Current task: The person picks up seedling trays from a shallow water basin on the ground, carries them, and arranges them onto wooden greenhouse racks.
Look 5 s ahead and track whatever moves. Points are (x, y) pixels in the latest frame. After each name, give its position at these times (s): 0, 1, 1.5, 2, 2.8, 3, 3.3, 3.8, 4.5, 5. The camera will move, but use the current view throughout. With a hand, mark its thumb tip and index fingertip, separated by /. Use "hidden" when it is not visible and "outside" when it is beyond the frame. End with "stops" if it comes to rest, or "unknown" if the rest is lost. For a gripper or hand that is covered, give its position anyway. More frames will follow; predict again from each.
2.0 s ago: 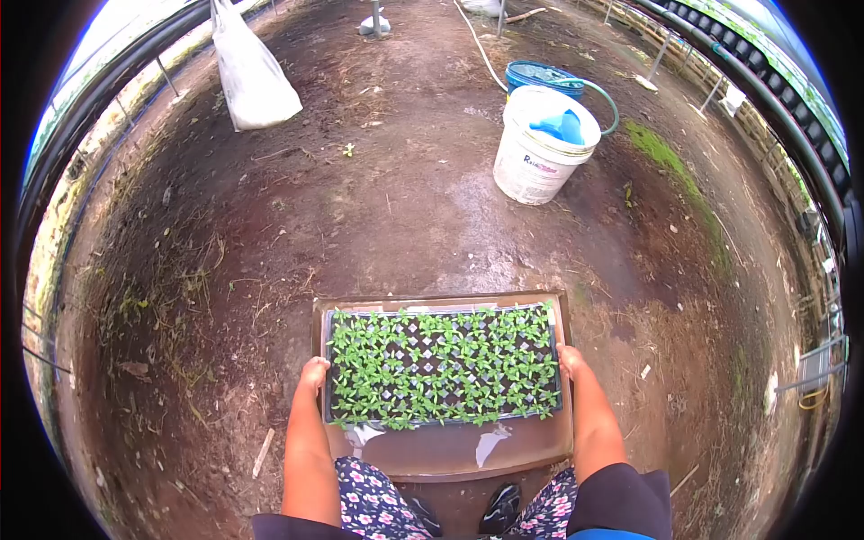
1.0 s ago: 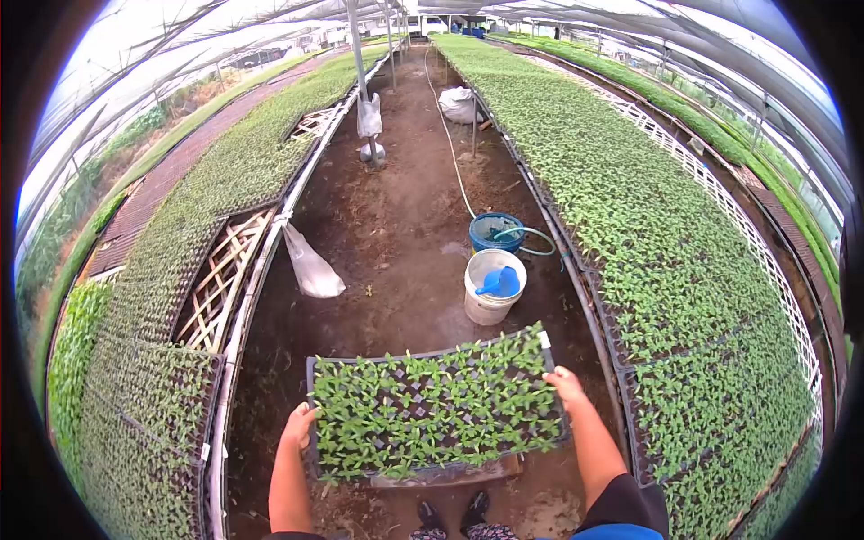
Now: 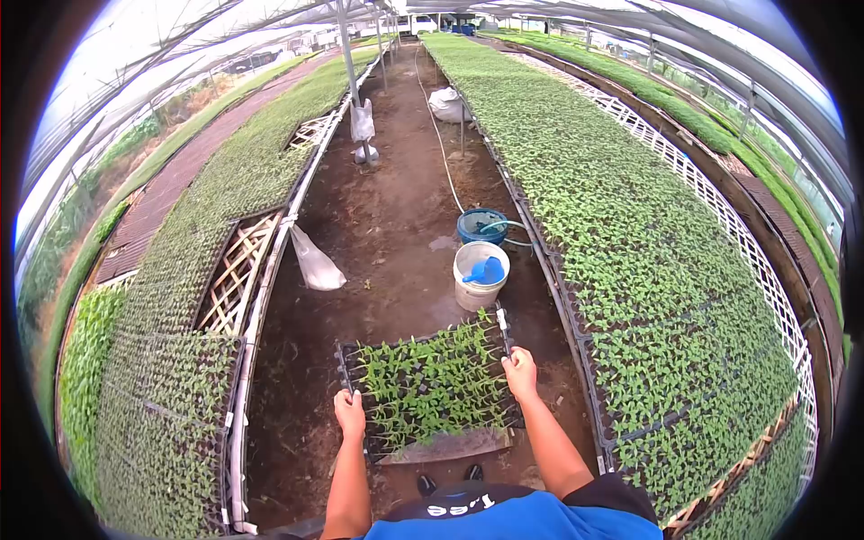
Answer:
black seedling tray: (429, 387) (440, 388) (434, 393) (428, 427) hidden hidden hidden hidden hidden hidden
right hand: (504, 360)/(515, 366) (521, 364)/(532, 369) (516, 375)/(527, 382) (510, 458)/(516, 470) unknown

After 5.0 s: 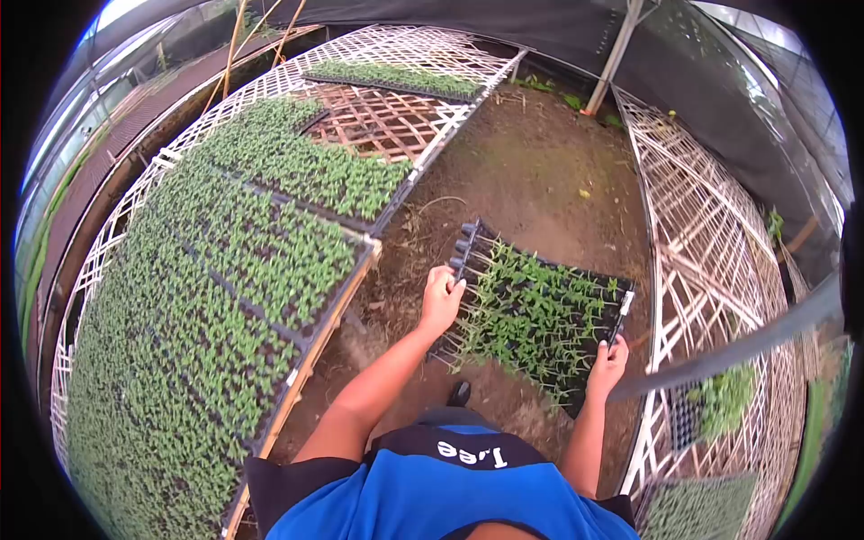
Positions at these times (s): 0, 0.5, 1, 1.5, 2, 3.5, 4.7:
black seedling tray: (532, 316) (530, 136) (477, 80) (410, 77) (401, 109) (381, 70) (327, 92)
left hand: (462, 285)/(449, 291) (477, 124)/(469, 127) (430, 69)/(424, 71) (368, 59)/(363, 58) (360, 84)/(352, 86) (373, 81)/(373, 84) (306, 104)/(301, 106)
right hand: (605, 344)/(609, 357) (590, 156)/(596, 162) (522, 88)/(529, 92) (453, 97)/(457, 97) (470, 103)/(471, 104) (397, 68)/(404, 68) (339, 79)/(341, 79)

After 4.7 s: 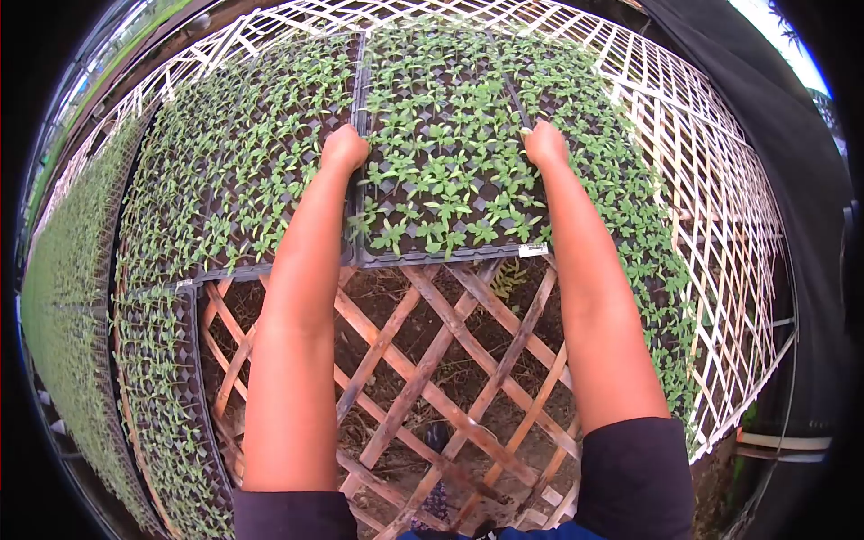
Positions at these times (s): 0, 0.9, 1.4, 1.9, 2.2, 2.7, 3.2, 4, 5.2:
black seedling tray: (279, 146) (279, 146) (279, 146) (267, 136) (231, 163) (178, 144) hidden hidden hidden
left hand: (356, 144)/(351, 138) outside outside outside outside outside outside unknown
right hand: (527, 133)/(536, 134) (355, 461)/(351, 437) (235, 335)/(240, 329) (240, 248)/(250, 251) (161, 256)/(174, 270) unknown

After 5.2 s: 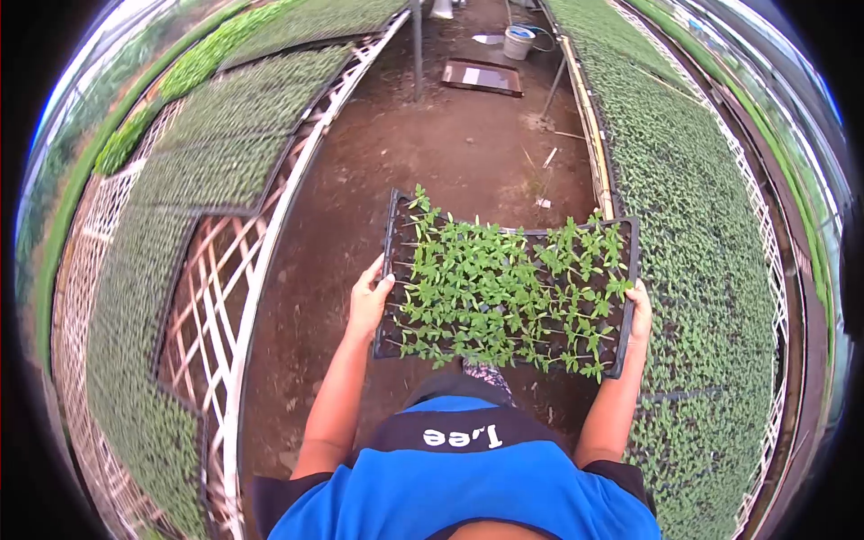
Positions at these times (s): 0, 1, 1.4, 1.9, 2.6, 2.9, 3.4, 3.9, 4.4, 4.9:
black seedling tray: (506, 290) (497, 5) outside outside (482, 40) (482, 49) (483, 64) stops
left hand: (392, 278)/(385, 256) (454, 27)/(451, 23) (471, 8)/(469, 5) (467, 11)/(462, 10) (457, 51)/(455, 50) (455, 60)/(453, 59) (450, 72)/(448, 72) stops
right hand: (628, 288)/(624, 276) (548, 28)/(550, 28) (543, 11)/(545, 11) (522, 11)/(525, 11) (508, 56)/(510, 57) (510, 63)/(512, 64) (516, 80)/(517, 81) stops

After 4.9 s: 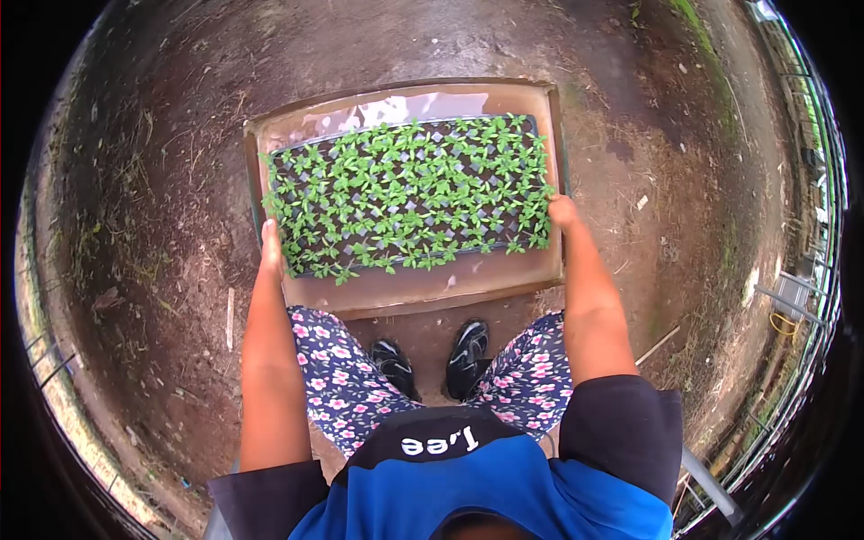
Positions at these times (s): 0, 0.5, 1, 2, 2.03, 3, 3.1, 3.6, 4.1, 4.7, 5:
black seedling tray: (409, 193) (407, 195) (400, 197) hidden hidden outside outside hidden outside outside outside
right hand: (551, 203)/(547, 202) (551, 204)/(548, 203) (550, 183)/(550, 183) unknown

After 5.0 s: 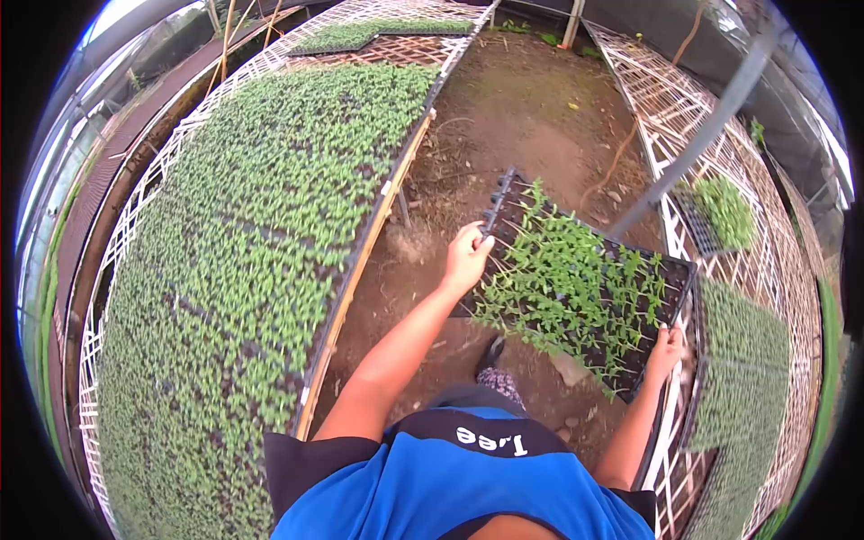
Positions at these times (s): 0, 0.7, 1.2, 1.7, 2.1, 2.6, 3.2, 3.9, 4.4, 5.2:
black seedling tray: (574, 289) (533, 52) (508, 23) (441, 23) (419, 34) stops
black seedling tray: (378, 84) (378, 84) (378, 84) (378, 84) (378, 84) (378, 84) (378, 84) (378, 84) (387, 92) (363, 50)
left hand: (489, 241)/(475, 247) (484, 50)/(478, 51) (469, 23)/(465, 25) (407, 5)/(403, 6) (380, 26)/(375, 27) (371, 41)/(367, 42) (376, 24)/(374, 22) (464, 76)/(458, 76) (578, 176)/(583, 180) (567, 214)/(568, 217)
right hand: (664, 326)/(668, 325) (591, 78)/(596, 83) (554, 33)/(559, 36) (479, 20)/(485, 21) (465, 37)/(470, 36) (462, 40)/(464, 40) (461, 43)/(463, 43) (459, 67)/(457, 72) (424, 95)/(427, 103) (380, 5)/(382, 7)

